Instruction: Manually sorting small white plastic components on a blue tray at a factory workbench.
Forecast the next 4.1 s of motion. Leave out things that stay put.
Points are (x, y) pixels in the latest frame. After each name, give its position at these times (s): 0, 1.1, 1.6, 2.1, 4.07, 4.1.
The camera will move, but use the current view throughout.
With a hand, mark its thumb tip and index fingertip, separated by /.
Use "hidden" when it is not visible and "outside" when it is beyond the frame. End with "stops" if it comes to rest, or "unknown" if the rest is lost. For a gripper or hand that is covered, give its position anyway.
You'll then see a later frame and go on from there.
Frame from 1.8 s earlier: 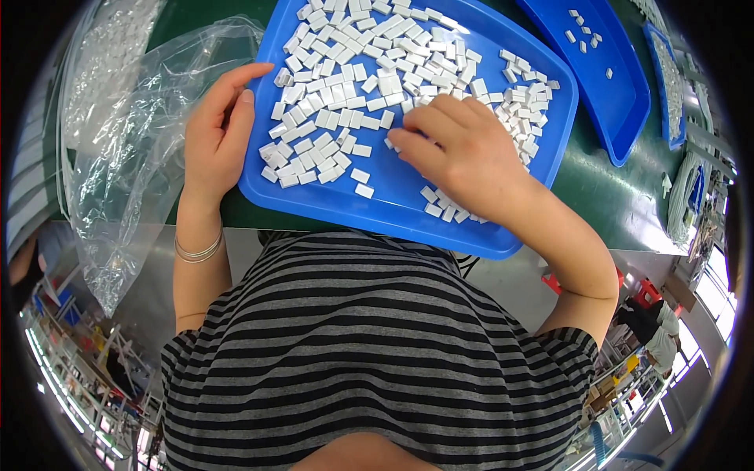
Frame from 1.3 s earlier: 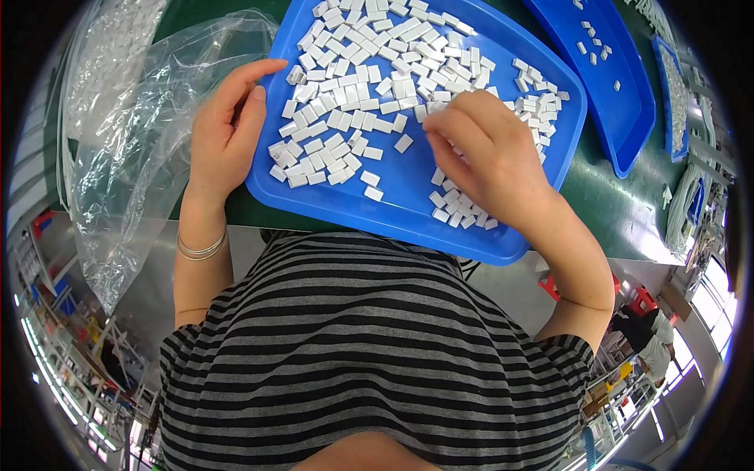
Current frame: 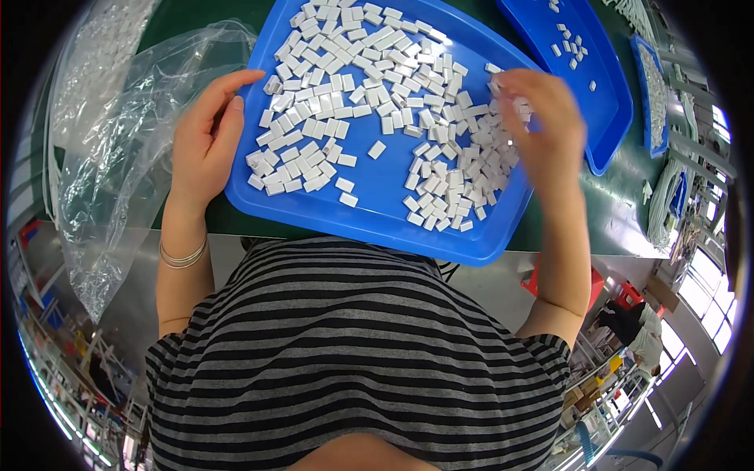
right hand: (507, 100)/(504, 79) (386, 437)/(433, 443) (412, 151)/(384, 125) (385, 122)/(381, 101) (435, 102)/(434, 86) (434, 100)/(433, 86)

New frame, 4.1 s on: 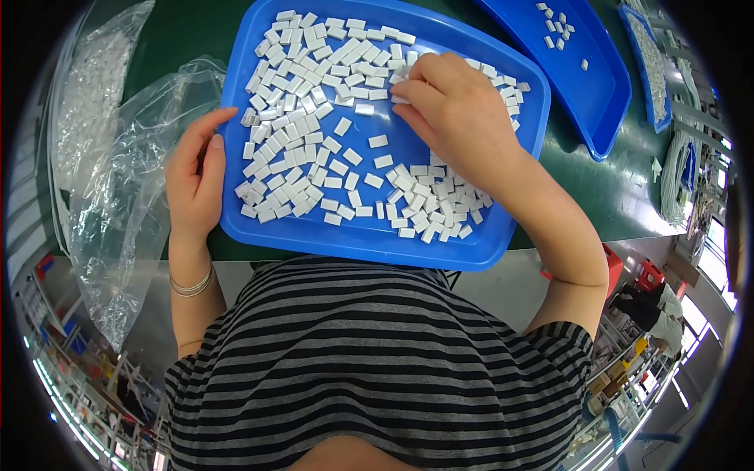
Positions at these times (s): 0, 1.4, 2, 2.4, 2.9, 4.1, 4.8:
small white plastic piece: hidden (438, 60) (471, 46) hidden hidden hidden hidden
right hand: (411, 107)/(408, 93) (447, 78)/(444, 61) (480, 47)/(475, 35) (486, 49)/(476, 28) (427, 103)/(402, 78) (387, 192)/(358, 172) (361, 58)/(351, 46)

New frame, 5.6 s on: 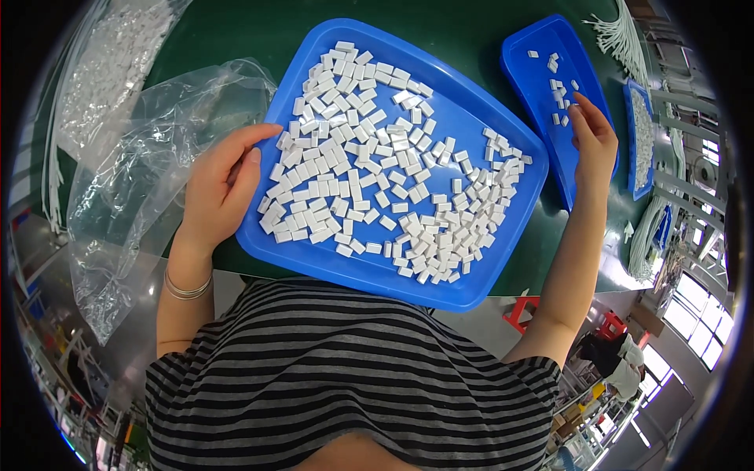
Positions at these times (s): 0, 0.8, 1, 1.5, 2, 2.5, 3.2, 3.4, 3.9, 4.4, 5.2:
small white plastic piece: hidden hidden hidden hidden hidden hidden hidden (433, 197) (435, 199) (599, 155) (592, 150)
left hand: (253, 154)/(271, 130) (255, 153)/(272, 131) (251, 154)/(270, 131) (248, 153)/(269, 129) (243, 143)/(264, 120) (245, 144)/(265, 120) (244, 144)/(264, 120) (243, 142)/(263, 119) (244, 141)/(263, 117) (243, 140)/(262, 117) (238, 136)/(256, 112)
right hand: (571, 104)/(570, 96) (384, 252)/(357, 240) (405, 225)/(381, 207) (510, 225)/(514, 194) (425, 272)/(419, 248) (436, 222)/(438, 210) (445, 218)/(447, 208) (440, 214)/(439, 204) (446, 204)/(446, 195) (591, 158)/(599, 152) (430, 281)/(426, 271)

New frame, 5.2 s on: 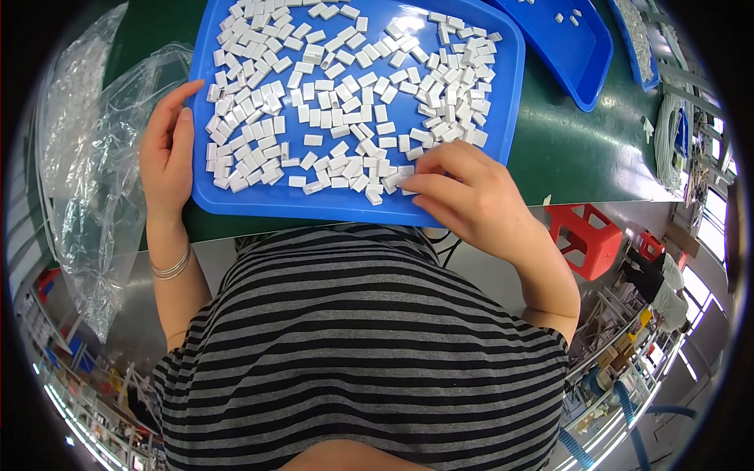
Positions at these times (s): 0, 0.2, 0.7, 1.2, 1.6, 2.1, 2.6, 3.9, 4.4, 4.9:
small white plastic piece: hidden hidden hidden hidden (373, 137) (463, 66) (566, 27) (574, 29) stops
small white plastic piece: hidden hidden hidden hidden hidden (465, 92) (559, 19) hidden hidden hidden
small white plastic piece: hidden hidden hidden hidden hidden hidden hidden hidden (418, 99) (540, 37)
right hand: (424, 200)/(414, 186) (398, 178)/(380, 161) (430, 152)/(423, 133) (422, 135)/(410, 120) (398, 147)/(393, 126) (488, 74)/(447, 82) (562, 34)/(565, 24) (369, 166)/(352, 152) (417, 100)/(395, 85) (556, 31)/(522, 8)

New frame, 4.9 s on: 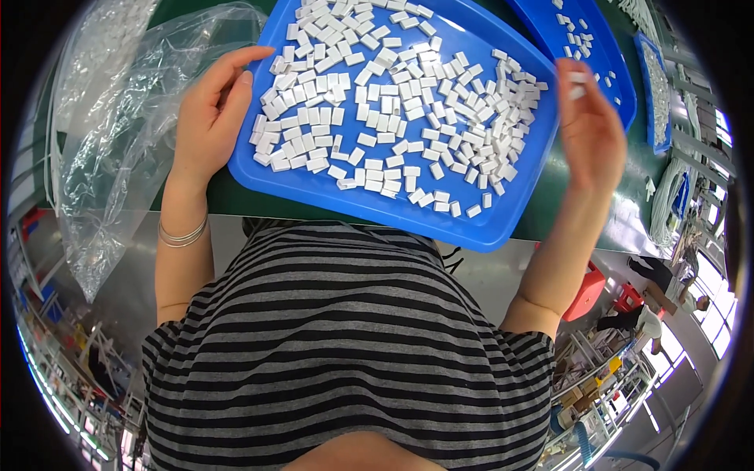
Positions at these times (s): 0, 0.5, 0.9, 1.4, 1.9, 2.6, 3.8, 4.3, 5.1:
small white plastic piece: hidden hidden hidden (369, 177) (571, 60) hidden hidden hidden hidden
small white plastic piece: hidden hidden hidden hidden hidden (460, 135) (496, 136) hidden hidden
left hand: (242, 80)/(260, 55) (242, 79)/(260, 55) (246, 77)/(264, 55) (247, 78)/(266, 55) (241, 79)/(261, 55) (227, 82)/(245, 57) stops
right hand: (593, 89)/(568, 61) (419, 184)/(413, 170) (392, 191)/(383, 180) (390, 177)/(374, 167) (572, 75)/(569, 59) (468, 145)/(469, 132) (510, 143)/(510, 125) (525, 132)/(532, 116) (485, 179)/(483, 160)

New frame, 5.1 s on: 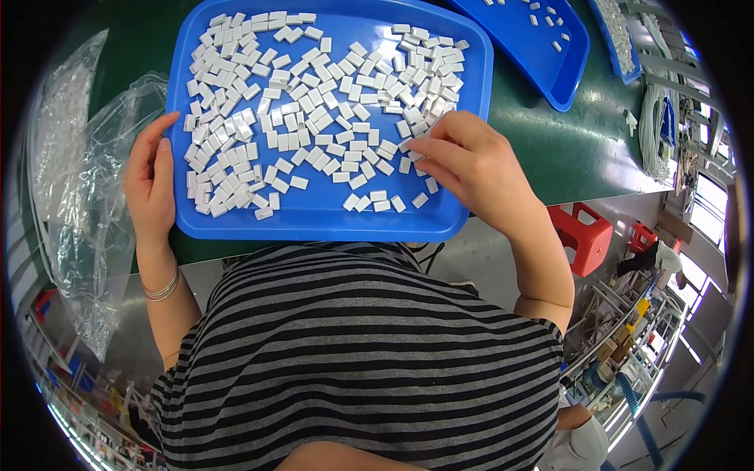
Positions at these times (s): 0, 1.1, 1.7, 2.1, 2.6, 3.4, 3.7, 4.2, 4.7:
small white plastic piece: hidden hidden hidden (416, 124) (505, 45) hidden hidden hidden hidden
right hand: (428, 166)/(419, 147) (486, 84)/(486, 63) (433, 155)/(430, 133) (433, 131)/(424, 116) (500, 61)/(503, 44) (455, 144)/(445, 130) (438, 142)/(433, 126) (426, 121)/(421, 105) (419, 117)/(413, 102)

